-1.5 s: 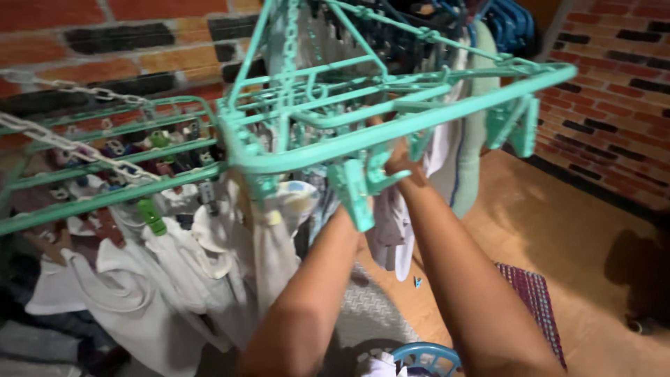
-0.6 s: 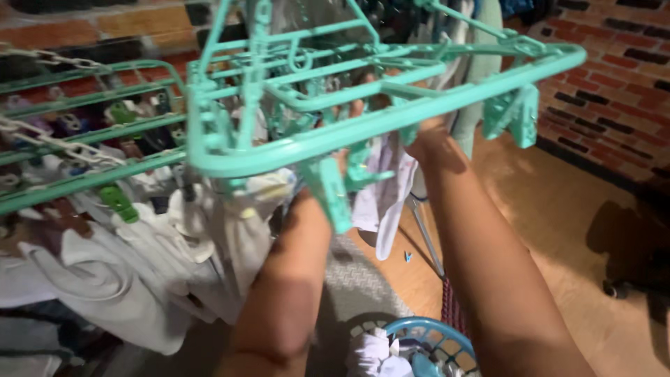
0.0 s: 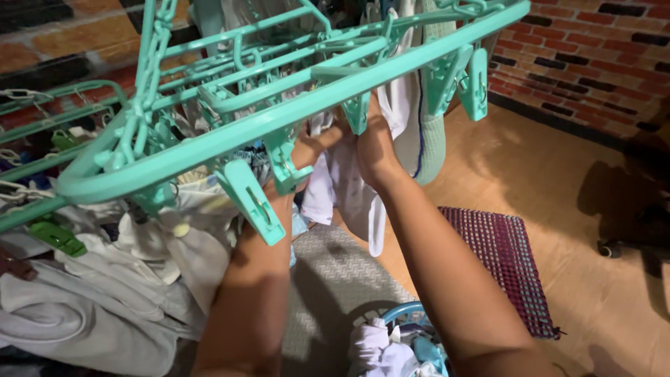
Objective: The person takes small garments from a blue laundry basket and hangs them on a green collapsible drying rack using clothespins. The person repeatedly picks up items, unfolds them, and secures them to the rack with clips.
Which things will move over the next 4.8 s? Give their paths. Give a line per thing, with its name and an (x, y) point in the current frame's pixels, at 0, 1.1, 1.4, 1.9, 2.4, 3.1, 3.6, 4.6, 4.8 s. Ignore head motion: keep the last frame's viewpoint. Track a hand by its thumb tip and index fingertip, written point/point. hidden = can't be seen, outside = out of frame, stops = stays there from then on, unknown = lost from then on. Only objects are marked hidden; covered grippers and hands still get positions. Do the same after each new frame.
white printed baby garment: (345, 183) (349, 192) (351, 184) (350, 185) (353, 183) (361, 166) (372, 188) stops
mint green clip hanger rack: (283, 89) (285, 94) (285, 87) (284, 96) (284, 95) (239, 81) stops
left hand: (342, 134)/(335, 110) (341, 145)/(338, 115) (338, 151)/(340, 115) (342, 137)/(338, 108) (334, 131)/(321, 104) (332, 193)/(317, 173) (356, 284)/(353, 255) outside/(388, 374) outside/(383, 363)
right hand: (361, 96)/(344, 81) (325, 111)/(327, 82) (342, 94)/(328, 84) (360, 87)/(324, 97) (365, 95)/(332, 100) (383, 188)/(383, 175) (408, 286)/(407, 281) outside outside

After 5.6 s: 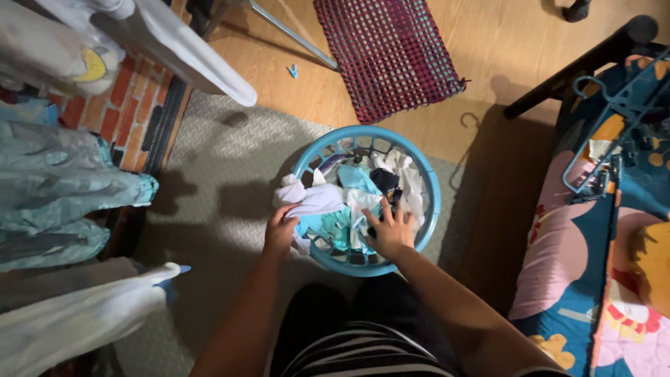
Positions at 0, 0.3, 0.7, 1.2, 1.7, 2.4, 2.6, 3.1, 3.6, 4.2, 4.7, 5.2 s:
white baby pants: (406, 180) (406, 180) (406, 180) (406, 180) (406, 180) (373, 168) (378, 194) (353, 244) (274, 264) (291, 218) (277, 209) (278, 220)
mint green small garment: (335, 226) (335, 226) (366, 193) (345, 186) (340, 201) (350, 227) (334, 255) stops
pale lavender small garment: (306, 198) (308, 198) (309, 199) (290, 208) stops
left hand: (299, 219)/(299, 206) (301, 222)/(301, 207) (307, 223)/(304, 210) (367, 234)/(340, 186) (350, 237)/(345, 218) (353, 215)/(350, 188) (366, 200)/(359, 152) (295, 276)/(283, 254) (181, 281)/(179, 234) (239, 206)/(236, 189) (255, 217)/(230, 192) (247, 196)/(241, 174)
right hand: (367, 242)/(363, 210) (358, 232)/(343, 221) (397, 197)/(392, 181) (361, 210)/(360, 191) (366, 230)/(367, 220) (382, 168)/(381, 160) (384, 183)/(378, 166) (429, 241)/(435, 221) (354, 229)/(349, 211) (299, 201)/(327, 191) (302, 166)/(288, 161) (291, 232)/(284, 219)

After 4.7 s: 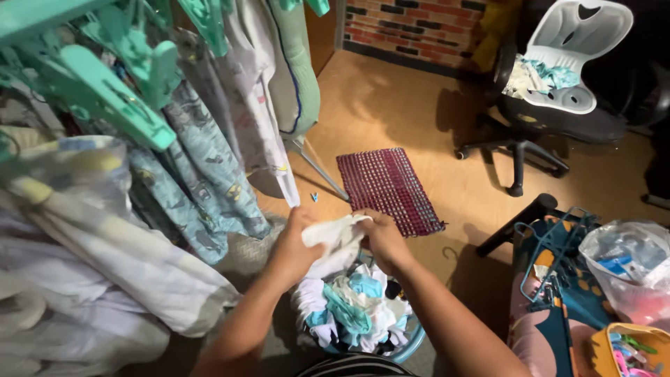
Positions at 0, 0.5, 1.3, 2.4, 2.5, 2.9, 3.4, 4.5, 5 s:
white baby pants: (335, 241) (324, 262) (336, 266) (327, 264) (330, 270) (319, 255) (338, 233) (322, 256) (296, 277)
left hand: (321, 241)/(314, 220) (306, 243)/(309, 227) (322, 262)/(319, 244) (308, 260)/(323, 248) (308, 265)/(330, 251) (300, 256)/(326, 236) (300, 268)/(302, 254) (307, 256)/(313, 247) (293, 249)/(298, 245)
right hand: (357, 218)/(347, 217) (335, 266)/(328, 262) (349, 253)/(351, 245) (337, 251)/(333, 246) (335, 255)/(330, 245) (356, 229)/(341, 219) (386, 181)/(383, 182) (345, 244)/(340, 241) (307, 303)/(301, 285)

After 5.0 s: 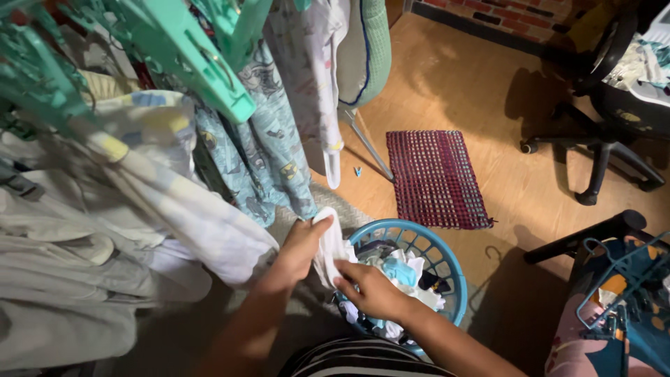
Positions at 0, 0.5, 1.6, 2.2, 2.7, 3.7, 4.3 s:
white baby pants: (331, 249) (356, 215) (393, 224) (375, 231) (354, 220) (368, 219) (390, 244)
left hand: (331, 221)/(336, 218) (353, 241)/(342, 221) (386, 269)/(393, 250) (370, 242)/(378, 228) (272, 199)/(274, 186) (340, 194)/(337, 182) (364, 188)/(372, 182)
right hand: (340, 277)/(335, 259) (363, 223)/(355, 222) (399, 214)/(385, 206) (371, 232)/(366, 219) (439, 218)/(441, 214) (420, 211)/(411, 202) (433, 204)/(425, 199)

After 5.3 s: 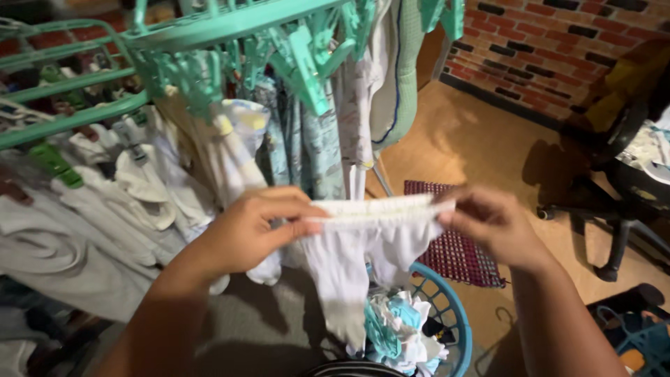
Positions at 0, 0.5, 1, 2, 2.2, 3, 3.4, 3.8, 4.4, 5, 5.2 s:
white baby pants: (366, 246) (327, 219) (360, 227) (317, 246) (322, 246) (324, 244) (328, 247) (329, 245) stops
left hand: (316, 232)/(323, 216) (274, 177)/(269, 169) (281, 168)/(299, 177) (283, 177)/(312, 184) (285, 178)/(310, 185) (295, 185)/(308, 200) (296, 188)/(314, 193) (300, 188)/(319, 192) (308, 195)/(321, 209) (295, 190)/(323, 191) (300, 197)/(331, 193)
right hand: (442, 216)/(434, 205) (413, 158)/(405, 152) (431, 149)/(425, 141) (355, 245)/(353, 235) (357, 239)/(361, 235) (358, 229)/(361, 228) (375, 229)/(365, 230) (372, 237)/(366, 229) (359, 245)/(363, 238) (357, 260)/(361, 255) (348, 254)/(352, 251)

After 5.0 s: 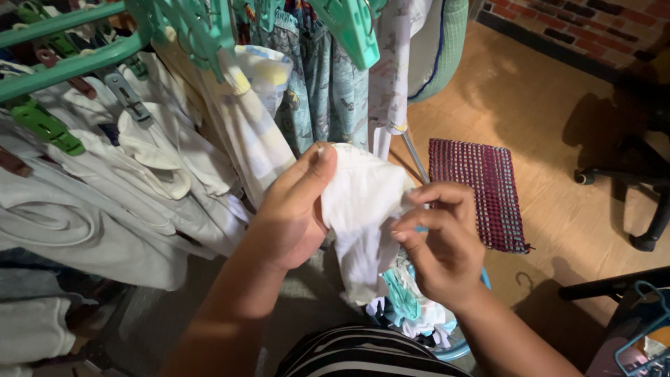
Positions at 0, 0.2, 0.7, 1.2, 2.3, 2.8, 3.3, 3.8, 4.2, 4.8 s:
white baby pants: (363, 209) (366, 211) (382, 213) (372, 197) (389, 194) (382, 204) (389, 221) (362, 249) (378, 226) (334, 200)
mint green clip hanger rack: (267, 10) (267, 10) (267, 10) (267, 10) (267, 10) (267, 10) (267, 10) (267, 10) (267, 10) outside
left hand: (327, 153)/(358, 154) (333, 161)/(368, 156) (345, 166)/(381, 162) (335, 151)/(374, 146) (352, 145)/(392, 143) (344, 151)/(386, 147) (377, 179)/(388, 166) (373, 197)/(387, 193) (366, 231)/(357, 175) (349, 104)/(345, 85)
right hand: (393, 232)/(399, 227) (384, 225)/(390, 223) (409, 218)/(415, 219) (511, 230)/(499, 229) outside (594, 295)/(592, 295) (582, 300)/(594, 309) (413, 248)/(414, 206) (398, 172)/(388, 163) outside

